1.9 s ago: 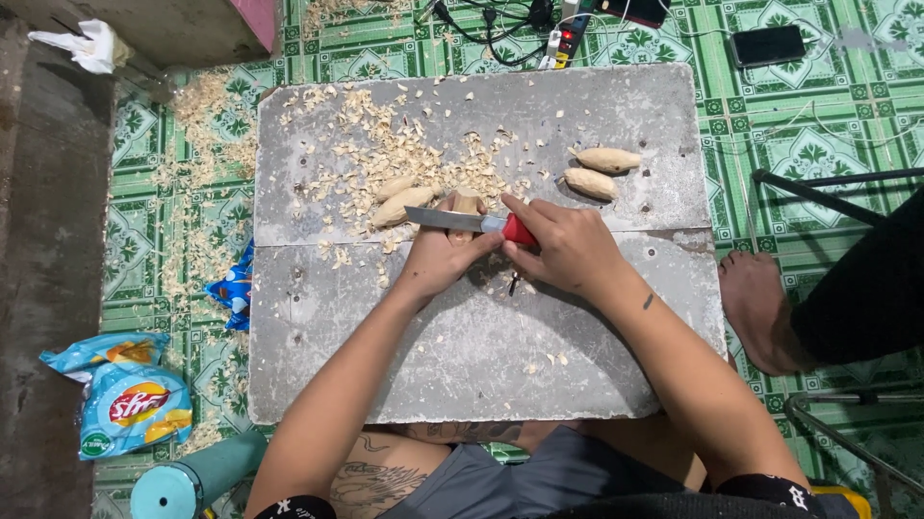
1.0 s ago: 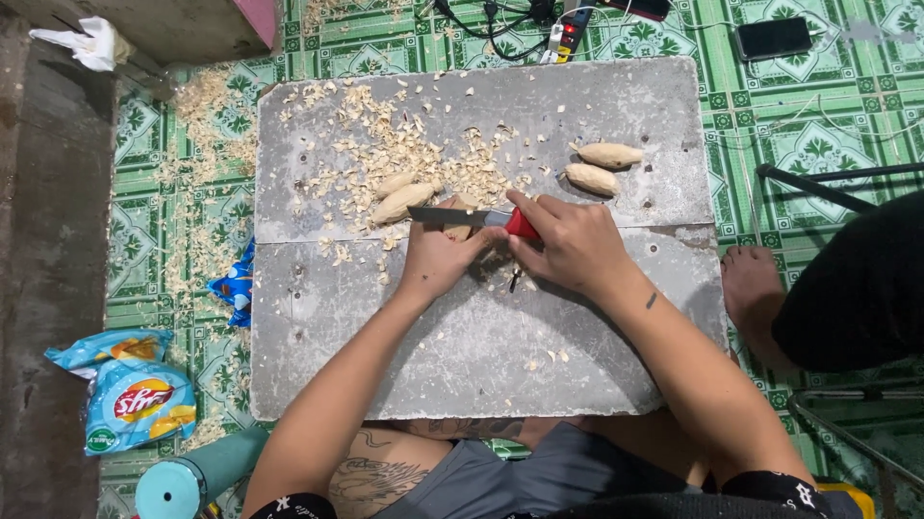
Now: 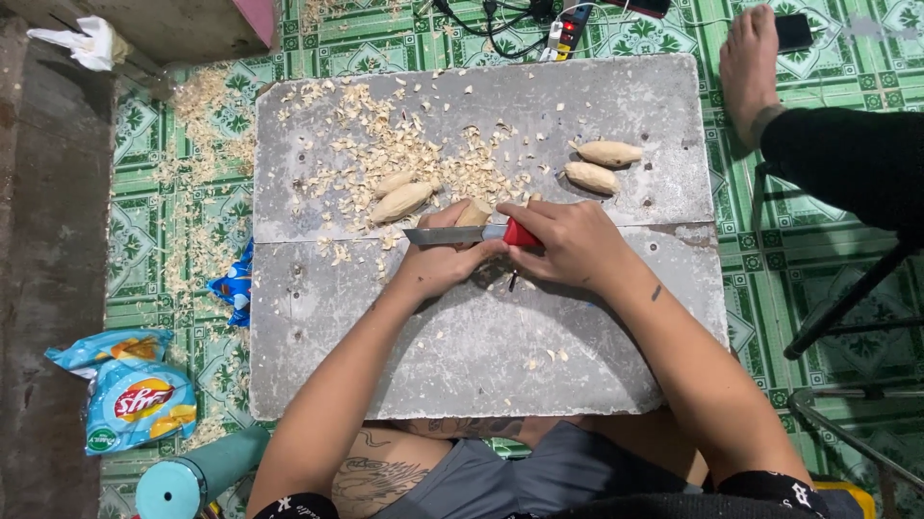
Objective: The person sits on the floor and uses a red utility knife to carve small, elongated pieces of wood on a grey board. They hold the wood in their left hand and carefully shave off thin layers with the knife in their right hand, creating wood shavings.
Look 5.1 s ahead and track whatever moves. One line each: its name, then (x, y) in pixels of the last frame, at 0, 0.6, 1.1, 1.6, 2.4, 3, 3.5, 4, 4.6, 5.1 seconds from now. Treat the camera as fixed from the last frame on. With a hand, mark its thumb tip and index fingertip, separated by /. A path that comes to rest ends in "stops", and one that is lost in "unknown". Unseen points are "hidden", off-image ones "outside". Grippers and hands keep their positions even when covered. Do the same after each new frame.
red utility knife: (484, 234) (484, 213) (491, 206) (485, 234) (492, 197) (482, 232) (485, 223) (485, 205) (483, 228) (484, 213)
rough-cut wood block: (471, 219) (456, 217) (465, 216) (474, 218) (449, 212) (473, 216) (467, 210) (456, 211) (472, 216) (459, 213)
left hand: (512, 239)/(474, 240) (506, 215)/(466, 227) (497, 223)/(488, 219) (513, 241)/(488, 239) (498, 217)/(463, 226) (509, 245)/(495, 222) (508, 231)/(485, 219) (502, 224)/(475, 222) (514, 237)/(496, 230) (506, 229)/(484, 226)
right hand: (508, 248)/(500, 209) (506, 232)/(508, 195) (504, 225)/(505, 193) (504, 246)/(499, 214) (508, 220)/(509, 186) (505, 247)/(498, 211) (507, 237)/(503, 199) (507, 230)/(507, 189) (503, 243)/(500, 206) (507, 232)/(506, 192)

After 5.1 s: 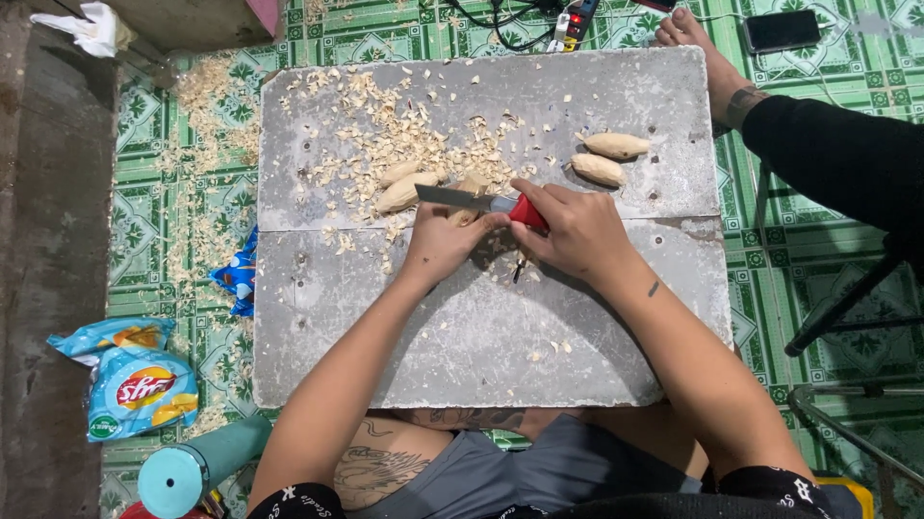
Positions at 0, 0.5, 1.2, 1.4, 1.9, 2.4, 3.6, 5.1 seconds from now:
red utility knife: (491, 203) (507, 170) (492, 210) (487, 227) (488, 227) (493, 202) (495, 203) (495, 214)
left hand: (512, 220)/(490, 217) (510, 205)/(471, 219) (506, 227)/(491, 199) (518, 245)/(502, 217) (524, 240)/(491, 226) (511, 215)/(477, 218) (517, 214)/(490, 226) (520, 223)/(491, 217)
right hand: (513, 223)/(513, 183) (521, 198)/(531, 165) (510, 228)/(508, 195) (508, 245)/(503, 210) (514, 243)/(505, 203) (515, 224)/(512, 186) (515, 225)/(512, 185) (516, 231)/(509, 194)

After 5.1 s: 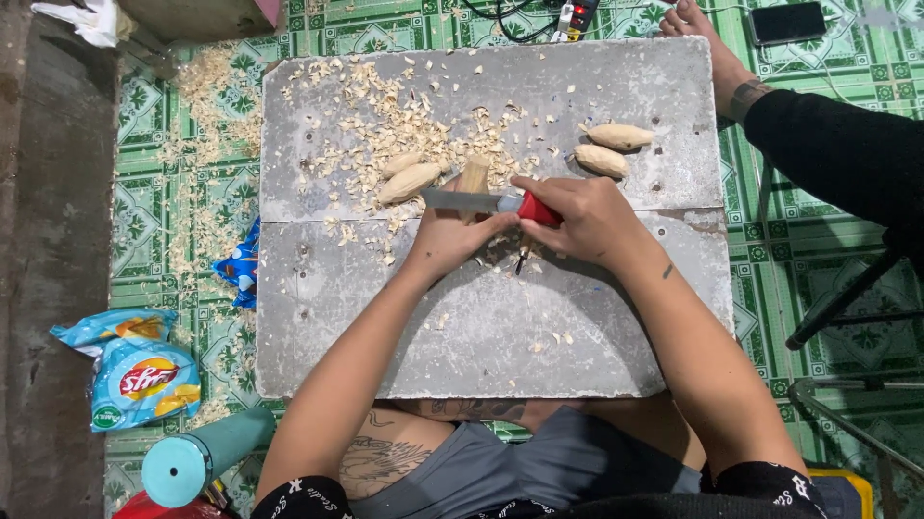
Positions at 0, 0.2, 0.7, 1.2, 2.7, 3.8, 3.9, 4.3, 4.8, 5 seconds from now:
rough-cut wood block: (472, 187) (479, 191) (479, 197) (462, 192) (482, 200) (481, 199) (478, 198) (468, 188) (480, 204) (478, 201)
left hand: (524, 212)/(494, 207) (520, 226)/(493, 217) (522, 220)/(497, 216) (521, 209)/(488, 209) (534, 232)/(491, 194) (522, 226)/(496, 212) (520, 223)/(494, 210) (519, 215)/(488, 219) (524, 231)/(488, 230) (522, 223)/(489, 225)

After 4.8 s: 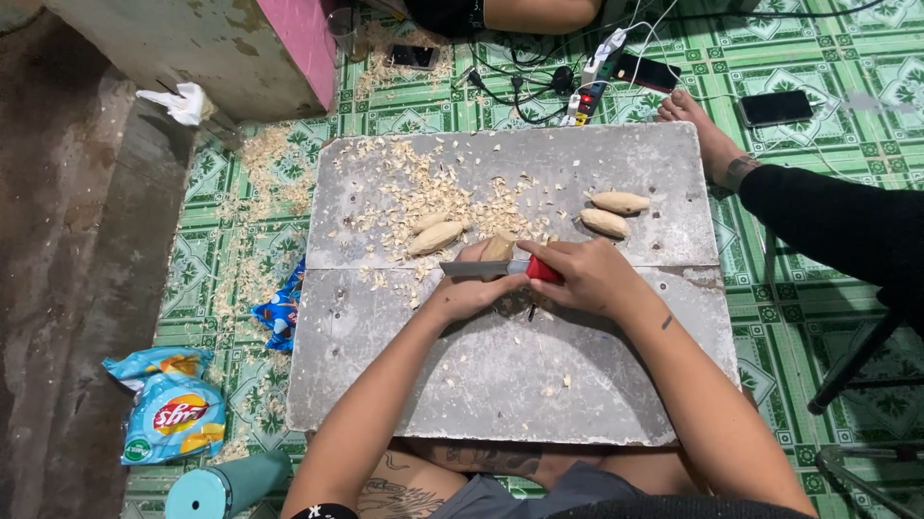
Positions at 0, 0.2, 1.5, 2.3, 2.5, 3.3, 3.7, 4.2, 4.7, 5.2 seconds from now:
red utility knife: (508, 267) (509, 264) (508, 263) (506, 250) (503, 265) (511, 250) (506, 261) (503, 268) (509, 250) (510, 240)
rough-cut wood block: (495, 254) (493, 251) (489, 253) (481, 246) (494, 247) (481, 252) (486, 249) (491, 253) (477, 251) (474, 251)
left hand: (533, 277)/(502, 276) (532, 271)/(503, 272) (531, 268)/(491, 274) (528, 258)/(504, 264) (526, 272)/(512, 258) (537, 255)/(506, 269) (525, 272)/(506, 250) (527, 272)/(498, 263) (523, 260)/(495, 258) (517, 256)/(493, 253)
right hand: (530, 282)/(521, 246) (530, 278)/(523, 242) (528, 278)/(523, 243) (522, 270)/(521, 236) (523, 281)/(518, 248) (528, 270)/(524, 236) (526, 279)/(519, 244) (522, 284)/(515, 248) (527, 274)/(523, 237) (527, 262)/(526, 222)

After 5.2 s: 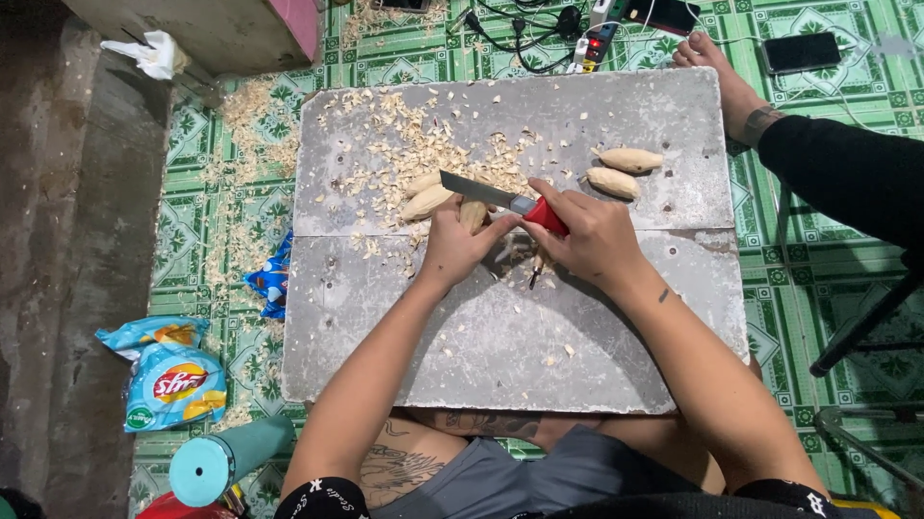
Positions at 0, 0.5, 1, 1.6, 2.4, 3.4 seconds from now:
red utility knife: (511, 200) (504, 232) (505, 225) (509, 219) (509, 209) (508, 208)
left hand: (519, 218)/(493, 216) (528, 244)/(507, 233) (528, 230)/(488, 230) (533, 227)/(491, 233) (532, 218)/(487, 237) (529, 214)/(495, 233)
right hand: (529, 224)/(529, 181) (527, 248)/(518, 207) (526, 241)/(522, 199) (530, 237)/(523, 196) stops

